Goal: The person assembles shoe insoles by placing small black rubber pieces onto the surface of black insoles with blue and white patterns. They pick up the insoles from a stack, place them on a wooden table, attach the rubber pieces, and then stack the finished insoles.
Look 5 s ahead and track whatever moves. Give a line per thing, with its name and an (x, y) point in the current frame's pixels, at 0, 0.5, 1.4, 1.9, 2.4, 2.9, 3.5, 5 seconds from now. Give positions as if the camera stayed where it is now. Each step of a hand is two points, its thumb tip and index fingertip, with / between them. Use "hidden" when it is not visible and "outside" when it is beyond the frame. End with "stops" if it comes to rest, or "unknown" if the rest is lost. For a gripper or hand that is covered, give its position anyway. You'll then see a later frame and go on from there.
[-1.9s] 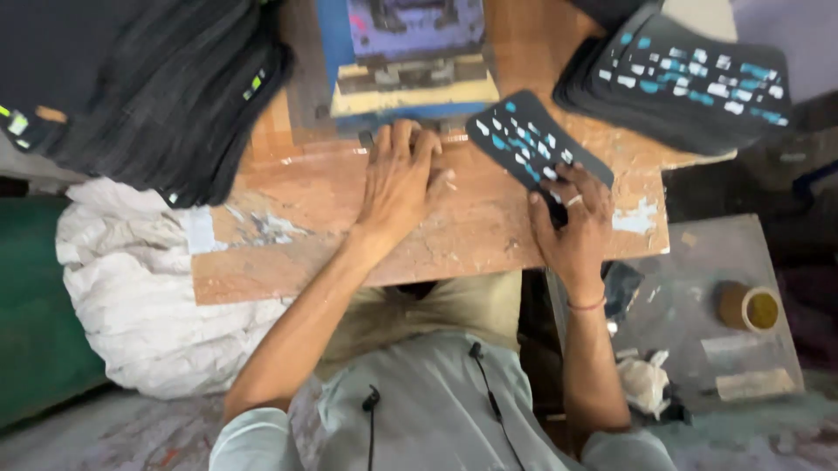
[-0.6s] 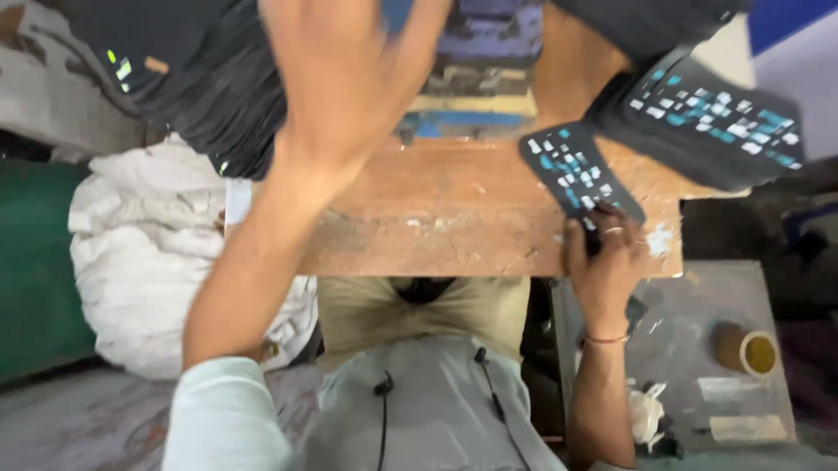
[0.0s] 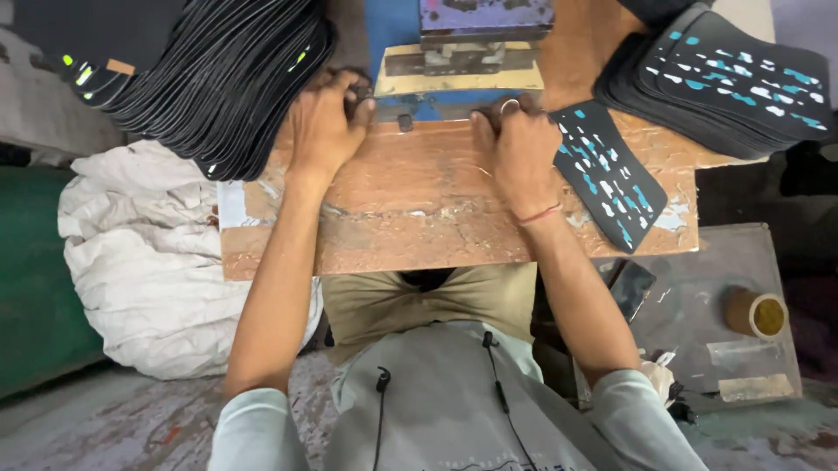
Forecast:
black insole with blue and white pattern: (606, 177) (606, 177) (606, 177) (606, 177) (467, 118) (461, 109) stops
small black rubber piece: (351, 105) (359, 89) (335, 163) (335, 171) hidden hidden hidden hidden
left hand: (366, 103)/(361, 86) (369, 95)/(359, 86) (324, 160)/(316, 147) (310, 165)/(304, 154) (377, 145)/(347, 87) (386, 134)/(362, 63) (384, 125)/(361, 60) (392, 130)/(369, 62)
right hand: (475, 119)/(493, 124) (476, 159)/(490, 163) (416, 125)/(430, 135) (533, 222)/(527, 200) (499, 154)/(478, 139) (536, 126)/(546, 117) (540, 118)/(571, 74) (540, 126)/(566, 78)

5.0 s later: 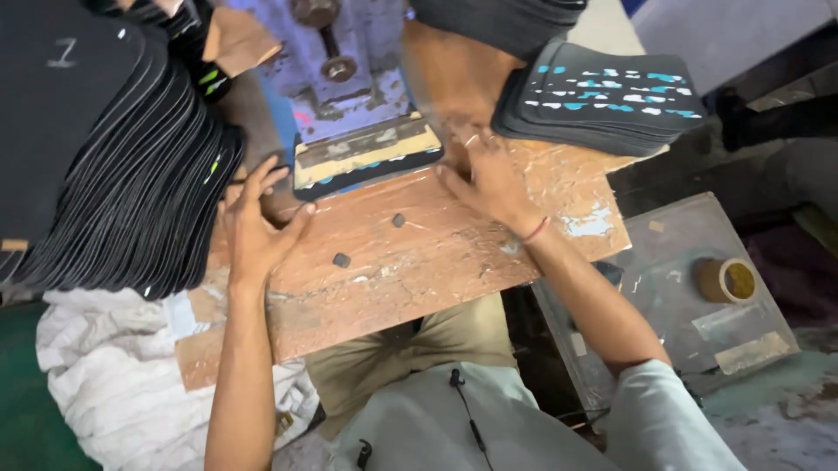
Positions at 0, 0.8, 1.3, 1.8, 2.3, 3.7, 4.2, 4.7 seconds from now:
left hand: (313, 210)/(272, 159) (302, 205)/(270, 161) (303, 205)/(273, 162) (305, 204)/(274, 162) (302, 202)/(273, 161) (306, 202)/(278, 163) (291, 210)/(256, 168) (269, 269)/(256, 251)
right hand: (444, 170)/(450, 125) (433, 164)/(439, 123) (432, 163)/(432, 135) (434, 162)/(435, 133) (435, 161)/(434, 124) (434, 162)/(437, 122) (438, 167)/(436, 137) (446, 193)/(451, 162)

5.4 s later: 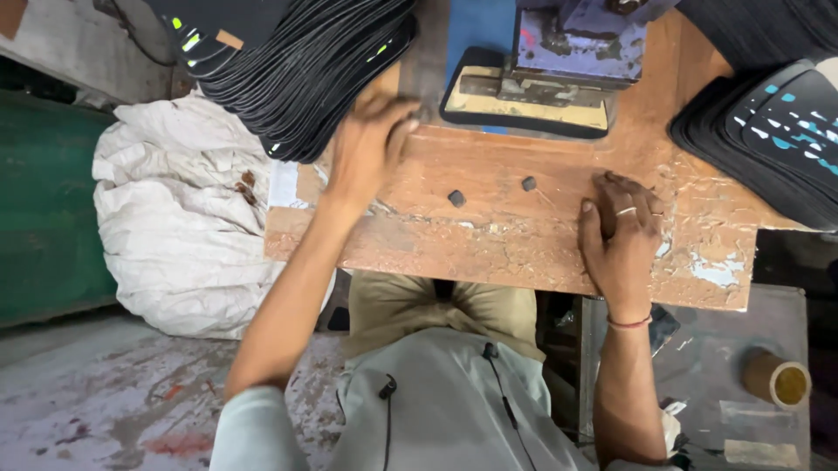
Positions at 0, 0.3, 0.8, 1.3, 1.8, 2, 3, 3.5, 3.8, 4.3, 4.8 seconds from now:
small black rubber piece: (422, 114) (430, 96) (428, 91) (426, 96) hidden hidden hidden hidden hidden hidden hidden
small black rubber piece: (456, 198) (456, 198) (456, 198) (456, 198) (456, 198) (463, 210) (476, 125) (476, 123) (471, 124) (472, 121) (466, 114)
left hand: (408, 126)/(414, 110) (423, 101)/(428, 85) (420, 97)/(425, 82) (417, 102)/(425, 87) (437, 84)/(443, 82) (439, 98)/(444, 96) (447, 137)/(463, 104) (449, 139)/(462, 103) (448, 137)/(460, 104) (445, 134)/(458, 102) (467, 125)/(461, 110)
right hand: (591, 206)/(599, 182) (591, 204)/(600, 181) (589, 203)/(599, 180) (588, 208)/(598, 185) (477, 238)/(479, 219) (460, 224)/(462, 209) (461, 127)/(483, 118) (458, 122)/(477, 112) (458, 123)/(468, 116) (479, 140)/(474, 125) (518, 179)/(528, 168)

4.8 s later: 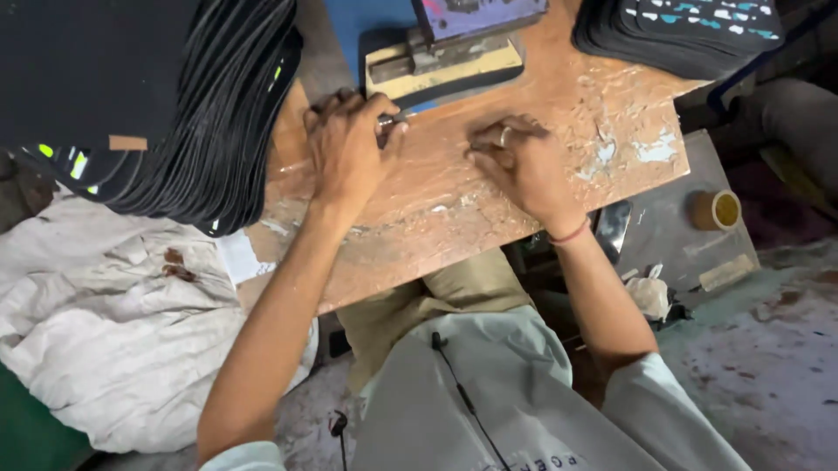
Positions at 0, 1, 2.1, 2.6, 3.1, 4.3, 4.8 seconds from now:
small black rubber piece: hidden (480, 137) (492, 108) (485, 99) (483, 101) hidden (464, 103)
left hand: (403, 133)/(392, 121) (400, 139)/(395, 121) (401, 138)/(397, 111) (478, 136)/(482, 80) (480, 143)/(476, 85) (517, 327)/(535, 297) unknown
right hand: (474, 163)/(479, 150) (481, 152)/(483, 141) (490, 112)/(499, 100) (486, 109)/(502, 86) (485, 105)/(500, 88) (458, 80)/(478, 114) (314, 109)/(330, 125)

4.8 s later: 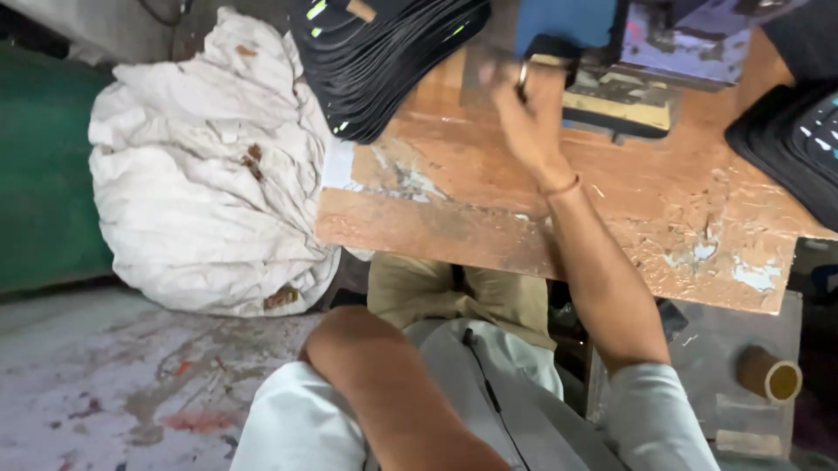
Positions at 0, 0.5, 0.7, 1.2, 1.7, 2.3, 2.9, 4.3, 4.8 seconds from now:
black insole with blue and white pattern: (602, 120) (602, 120) (602, 120) (602, 120) (602, 120) (602, 120) (610, 104) (499, 188) (498, 186)
black insole with blue and white pattern: (822, 141) (822, 141) (822, 141) (822, 141) (622, 218) (613, 198) (611, 198) (633, 201) (626, 201)
right hand: (494, 72)/(498, 93) (475, 161)/(482, 174) (535, 225)/(549, 247) (725, 204)/(778, 180) (624, 256)/(643, 221) (586, 237)/(621, 200) (584, 239)/(616, 204) (582, 239)/(606, 211) (581, 239)/(605, 212)

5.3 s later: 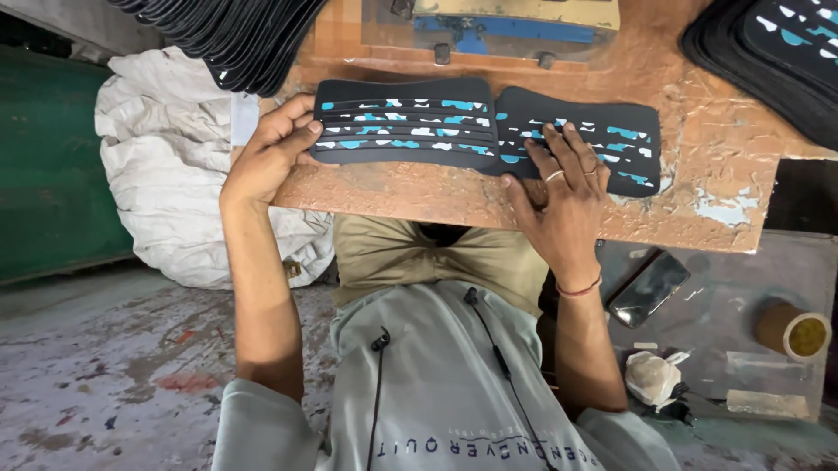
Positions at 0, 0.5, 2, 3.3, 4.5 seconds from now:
black insole with blue and white pattern: (405, 124) (408, 125) (375, 153) stops
black insole with blue and white pattern: (576, 141) (580, 147) (637, 180) (641, 188) (641, 188)
strip of brown tape: hidden hidden outside (400, 104) (470, 118)
left hand: (319, 124)/(334, 104) (325, 126)/(337, 104) outside (417, 124)/(381, 99) (470, 151)/(448, 112)
right hand: (507, 181)/(530, 146) (509, 183)/(532, 149) (602, 176)/(616, 161) (455, 179)/(429, 91) (492, 136)/(512, 95)

